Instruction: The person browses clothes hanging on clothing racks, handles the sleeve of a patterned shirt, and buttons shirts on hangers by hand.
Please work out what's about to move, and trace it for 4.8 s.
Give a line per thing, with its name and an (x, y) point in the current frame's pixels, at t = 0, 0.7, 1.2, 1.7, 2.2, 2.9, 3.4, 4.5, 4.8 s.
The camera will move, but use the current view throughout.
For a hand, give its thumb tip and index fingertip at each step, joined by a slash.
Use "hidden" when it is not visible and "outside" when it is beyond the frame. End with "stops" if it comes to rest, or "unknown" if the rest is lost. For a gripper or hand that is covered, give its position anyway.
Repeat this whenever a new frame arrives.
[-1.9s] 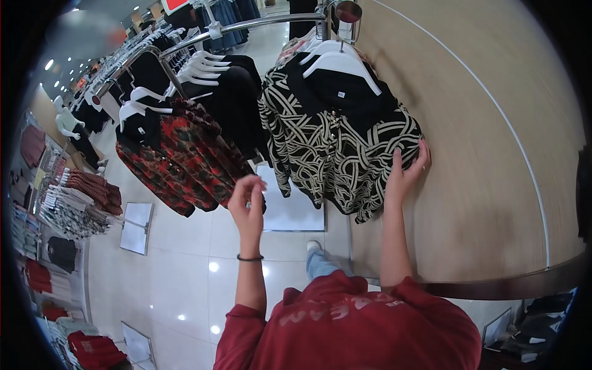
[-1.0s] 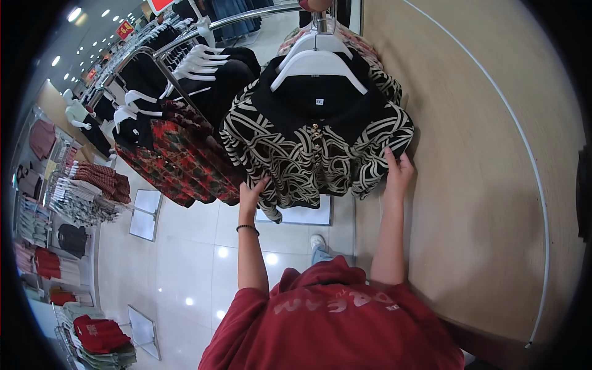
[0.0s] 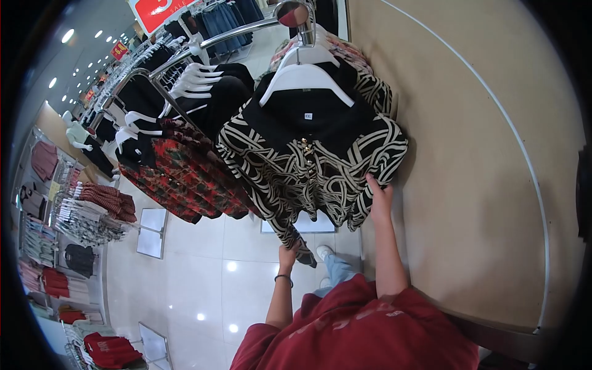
left hand: (297, 241)/(298, 241) (315, 265)/(313, 265) (321, 273)/(318, 264) (305, 235)/(302, 231) (306, 249)/(246, 217) (296, 247)/(281, 217) (306, 246)/(300, 231) (286, 246)/(279, 228) (288, 243)/(282, 232)
right hand: (367, 176)/(371, 169) (368, 175)/(369, 170) (370, 175)/(372, 169) (384, 177)/(410, 155) (314, 256)/(315, 215) (319, 249)/(323, 242) (318, 244)/(310, 228) (305, 234)/(297, 228) (307, 221)/(302, 224)

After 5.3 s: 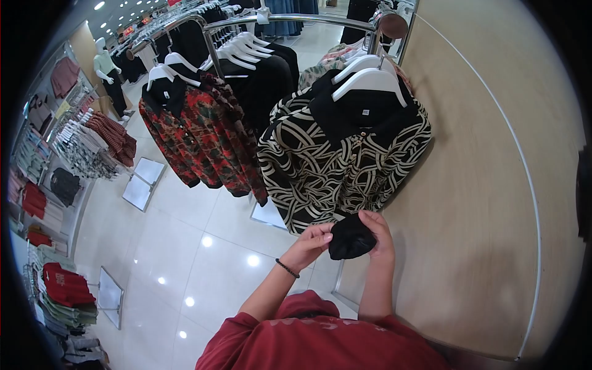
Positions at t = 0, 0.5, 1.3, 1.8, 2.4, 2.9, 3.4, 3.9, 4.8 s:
black and cream patterned shirt on white hanger: (347, 150) (349, 147) (349, 147) (351, 147) (351, 150) (350, 152) (342, 154) (332, 157) (346, 156)
left hand: (328, 236)/(343, 230) (342, 245)/(357, 225) (349, 233)/(351, 209) (316, 210)/(319, 194) (302, 217)/(307, 208) (293, 214)/(299, 209) (293, 260)/(285, 265) (265, 255)/(258, 259) (280, 242)/(275, 236)
right hand: (361, 210)/(353, 216) (365, 208)/(357, 218) (371, 206)/(366, 207) (339, 228)/(345, 213) (327, 221)/(336, 217) (324, 221)/(328, 216) (408, 166)/(423, 158) (363, 186)/(370, 177) (287, 254)/(281, 246)

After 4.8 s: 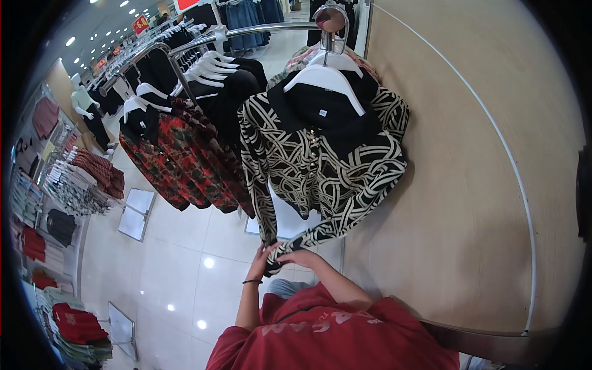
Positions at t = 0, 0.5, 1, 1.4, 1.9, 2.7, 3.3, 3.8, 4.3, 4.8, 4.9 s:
left hand: (269, 248)/(265, 244) (256, 240)/(252, 232) (261, 244)/(251, 235) (274, 245)/(264, 224) (270, 246)/(265, 225) (265, 230)/(262, 218) (260, 225)/(260, 215) (283, 214)/(281, 207) (271, 204)/(270, 190) (277, 208)/(283, 204) (273, 212)/(281, 208)
right hand: (277, 259)/(271, 252) (268, 228)/(263, 234) (260, 251)/(259, 234) (278, 239)/(273, 219) (277, 237)/(270, 225) (285, 226)/(278, 220) (274, 236)/(279, 231) (294, 214)/(297, 206) (291, 203)/(287, 194) (298, 190)/(291, 196) (296, 192)/(290, 198)

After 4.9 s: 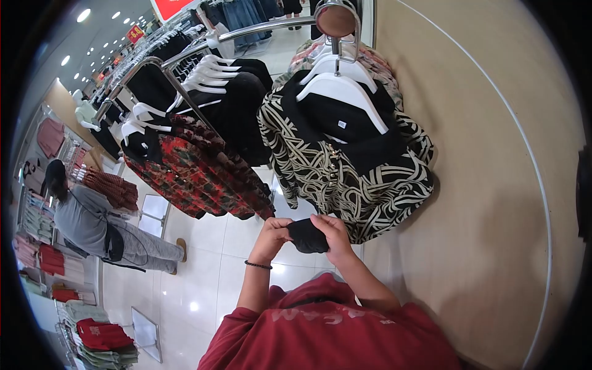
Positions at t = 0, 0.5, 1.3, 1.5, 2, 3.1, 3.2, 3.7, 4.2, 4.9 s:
black and cream patterned shirt on white hanger: (342, 166) (339, 170) (339, 177) (340, 174) (337, 170) (329, 194) (329, 195) (343, 193) (330, 219) (326, 203)
black and cream patterned shirt with long white neck label, on hanger: (416, 137) (416, 137) (416, 137) (416, 137) (416, 137) (416, 137) (416, 137) (416, 137) (416, 137) (311, 77)
left hand: (290, 236)/(298, 232) (281, 249)/(299, 230) (278, 260)/(286, 229) (270, 251)/(279, 225) (288, 241)/(281, 238) (293, 194)/(283, 178) (304, 172)/(293, 158) (339, 154)/(326, 148) (294, 164)/(263, 135) (294, 98)/(293, 63)
right hand: (313, 216)/(307, 223) (308, 222)/(303, 227) (306, 227)/(297, 225) (304, 232)/(294, 217) (318, 241)/(319, 221) (413, 199)/(418, 187) (411, 203)/(416, 193) (406, 229)/(409, 220) (369, 276)/(368, 264) (390, 228)/(417, 211)

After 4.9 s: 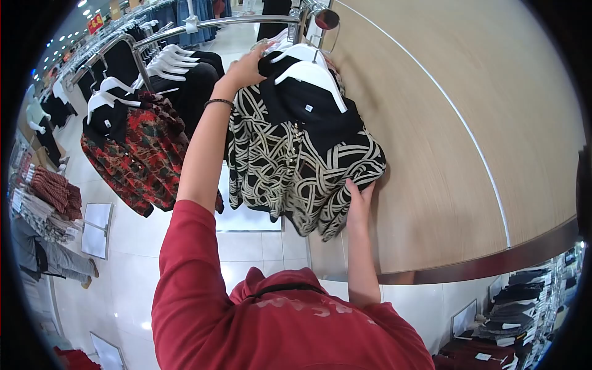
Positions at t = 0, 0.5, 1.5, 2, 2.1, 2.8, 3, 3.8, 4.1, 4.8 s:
black and cream patterned shirt on white hanger: (301, 153) (301, 133) (301, 133) (301, 133) (301, 133) (301, 133) (301, 133) (301, 133) (301, 133) hidden
black and cream patterned shirt with long white neck label, on hanger: (276, 65) (245, 86) (176, 153) (180, 148) (180, 146) (209, 140) (224, 142) (236, 116) (238, 111) (237, 104)
left hand: (263, 79)/(266, 51) (284, 66)/(272, 45) (127, 103)/(103, 92) (129, 109)/(115, 105) (125, 110)/(110, 107) (145, 50)/(134, 41) (170, 44)/(160, 32) (178, 29)/(167, 23) (181, 30)/(171, 23) (178, 48)/(173, 34)
right hand: (349, 179)/(367, 168) (352, 179)/(363, 166) (274, 148)/(278, 121) (243, 144)/(254, 118) (247, 145)/(255, 117) (262, 126)/(274, 107) (284, 132)/(291, 124) (324, 157)/(317, 156) (320, 156)/(314, 153) (288, 174)/(311, 158)

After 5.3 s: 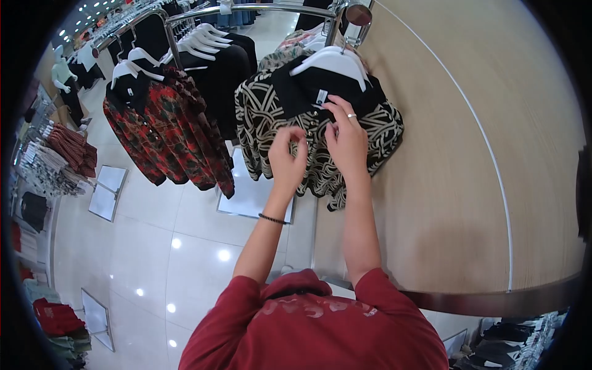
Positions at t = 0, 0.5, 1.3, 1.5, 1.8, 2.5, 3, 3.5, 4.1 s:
black and cream patterned shirt with long white neck label, on hanger: (316, 129) (318, 129) (320, 110) (323, 114) (321, 121) (318, 132) (319, 130) stops
left hand: (302, 138)/(302, 134) (318, 132)/(311, 122) (320, 120)/(320, 111) (320, 121)/(319, 112) (304, 114)/(302, 111) (311, 130)/(306, 129) (289, 117)/(289, 118) (326, 136)/(316, 133) (318, 134)/(313, 133)
right hand: (332, 124)/(329, 107) (326, 127)/(325, 118) (329, 120)/(331, 118) (327, 123)/(329, 119) (330, 125)/(333, 118) (323, 131)/(325, 127) (320, 132)/(326, 125) (331, 141)/(327, 129) (326, 139)/(325, 129)

